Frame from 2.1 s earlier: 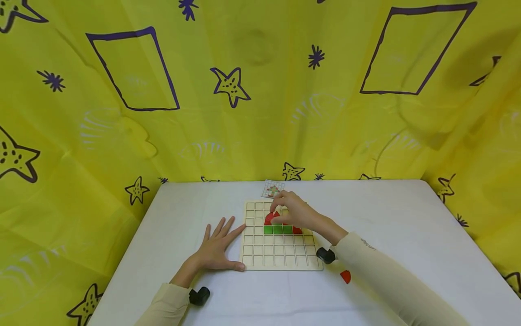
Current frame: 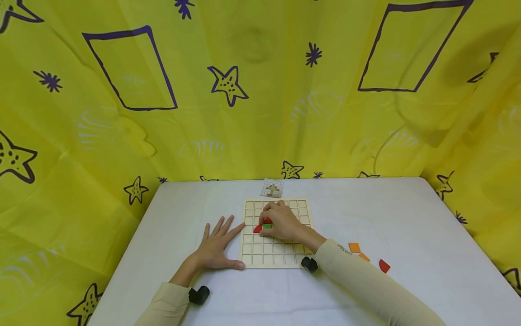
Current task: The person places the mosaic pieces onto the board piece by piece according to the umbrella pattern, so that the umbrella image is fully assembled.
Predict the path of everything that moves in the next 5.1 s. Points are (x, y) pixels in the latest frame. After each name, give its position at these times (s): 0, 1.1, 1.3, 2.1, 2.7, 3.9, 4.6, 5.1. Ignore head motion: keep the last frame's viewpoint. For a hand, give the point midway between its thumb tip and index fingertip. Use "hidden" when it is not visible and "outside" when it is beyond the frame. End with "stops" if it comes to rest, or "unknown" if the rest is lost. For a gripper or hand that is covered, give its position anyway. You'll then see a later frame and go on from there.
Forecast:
orange square tile: (354, 247) (354, 247) (354, 247) (354, 247) (354, 247) (353, 246) (338, 224) (320, 222)
right hand: (263, 232) (294, 226) (308, 227) (348, 240) (355, 249) (356, 249) (343, 228) (324, 226)

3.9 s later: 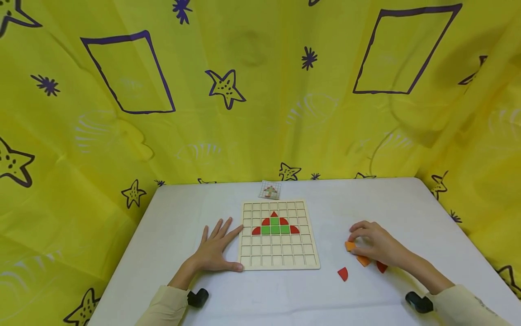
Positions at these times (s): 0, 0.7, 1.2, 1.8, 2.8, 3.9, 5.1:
orange square tile: (350, 246) (335, 224) (318, 222) (289, 228) (275, 238) stops
right hand: (354, 249) (340, 228) (322, 226) (293, 233) (279, 241) (278, 242) (327, 244)

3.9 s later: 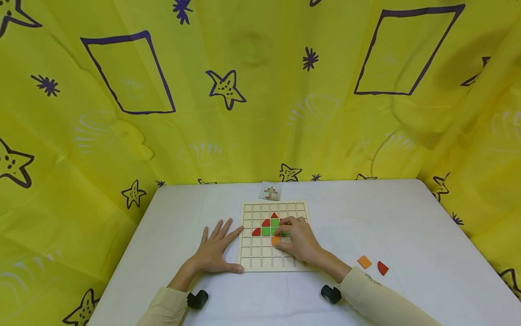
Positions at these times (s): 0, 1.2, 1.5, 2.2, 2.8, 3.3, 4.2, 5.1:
orange square tile: (365, 262) (365, 262) (365, 262) (365, 262) (364, 262) (364, 262) (360, 229) (311, 225)
right hand: (278, 243) (328, 245) (352, 250) (368, 264) (370, 265) (370, 264) (366, 232) (317, 228)

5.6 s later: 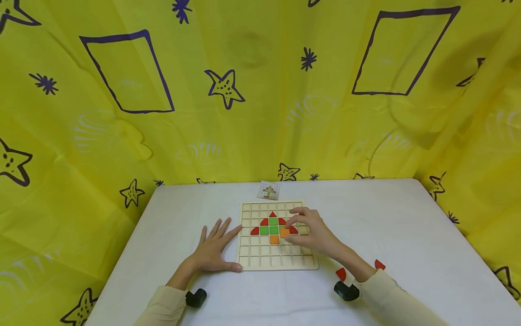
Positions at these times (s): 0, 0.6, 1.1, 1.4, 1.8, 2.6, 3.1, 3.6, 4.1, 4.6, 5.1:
orange square tile: (284, 233) (276, 248) stops
right hand: (289, 236) (281, 250) (280, 252) (280, 252) (280, 252) (282, 250) (307, 243) (337, 253) (346, 274) (344, 278) (344, 278)

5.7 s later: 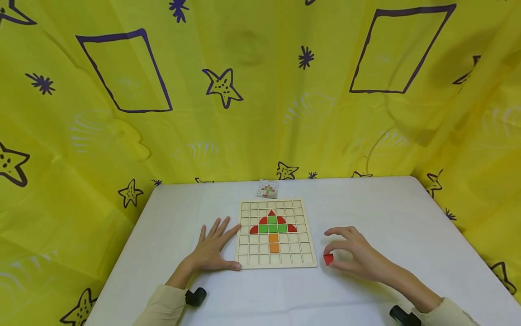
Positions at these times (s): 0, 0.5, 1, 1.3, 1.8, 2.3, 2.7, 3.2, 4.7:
red quarter-circle tile: (328, 259) (307, 251) (284, 254) (277, 256) stops
right hand: (332, 263) (309, 255) (286, 256) (279, 258) (276, 261) (276, 261) (276, 260) (276, 261) (339, 257)

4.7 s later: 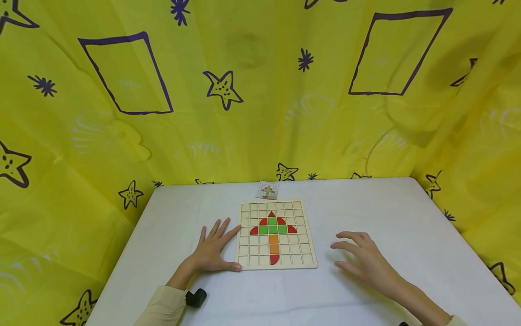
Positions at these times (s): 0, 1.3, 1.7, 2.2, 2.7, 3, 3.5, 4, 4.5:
red quarter-circle tile: hidden (377, 264) (376, 264) (373, 264) (356, 257) (341, 246) (315, 235) (288, 239) (269, 250)
right hand: (338, 258) (382, 271) (382, 270) (379, 270) (362, 261) (347, 251) (321, 241) (293, 244) (274, 254)

